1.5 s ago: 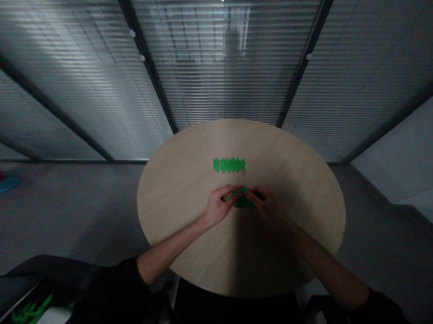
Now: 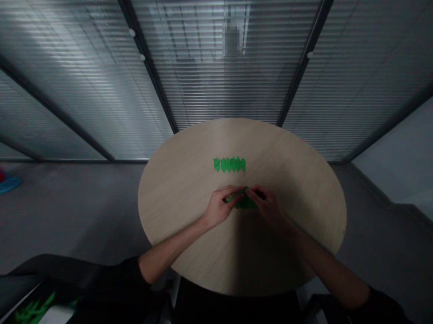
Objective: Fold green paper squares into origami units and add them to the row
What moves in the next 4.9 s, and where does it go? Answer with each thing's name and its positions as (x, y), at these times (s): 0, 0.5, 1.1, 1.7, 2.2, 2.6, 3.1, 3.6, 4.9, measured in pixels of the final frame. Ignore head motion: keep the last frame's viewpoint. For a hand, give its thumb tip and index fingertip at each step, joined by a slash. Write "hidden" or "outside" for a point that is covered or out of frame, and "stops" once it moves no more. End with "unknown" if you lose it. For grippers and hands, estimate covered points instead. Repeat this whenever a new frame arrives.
green origami paper sheet: (244, 199) (244, 201) (245, 198) (243, 196) (246, 197) (248, 195) (248, 195) (248, 195) (251, 193)
left hand: (242, 196)/(247, 189) (243, 196)/(247, 191) (243, 196)/(243, 192) (245, 202)/(240, 203) (245, 199)/(242, 193) (242, 195)/(240, 191) stops
right hand: (246, 190)/(247, 197) (247, 191)/(245, 194) (249, 189)/(249, 194) (247, 191)/(247, 196) (249, 190)/(249, 195) (253, 187)/(252, 191) (253, 186)/(253, 191) (252, 187)/(253, 191) (257, 184)/(256, 190)

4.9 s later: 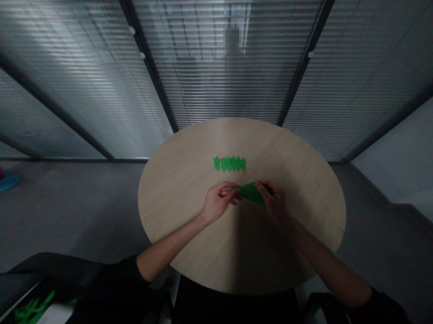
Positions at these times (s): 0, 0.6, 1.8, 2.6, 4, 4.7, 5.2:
right hand: (257, 183)/(256, 189) (259, 182)/(259, 186) (253, 185)/(257, 192) (250, 189)/(257, 197) (254, 186)/(258, 193) stops

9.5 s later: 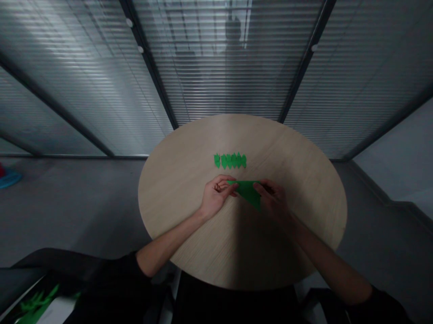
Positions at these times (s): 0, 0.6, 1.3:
left hand: (240, 185)/(235, 182) (239, 185)/(236, 183) (241, 191)/(243, 188)

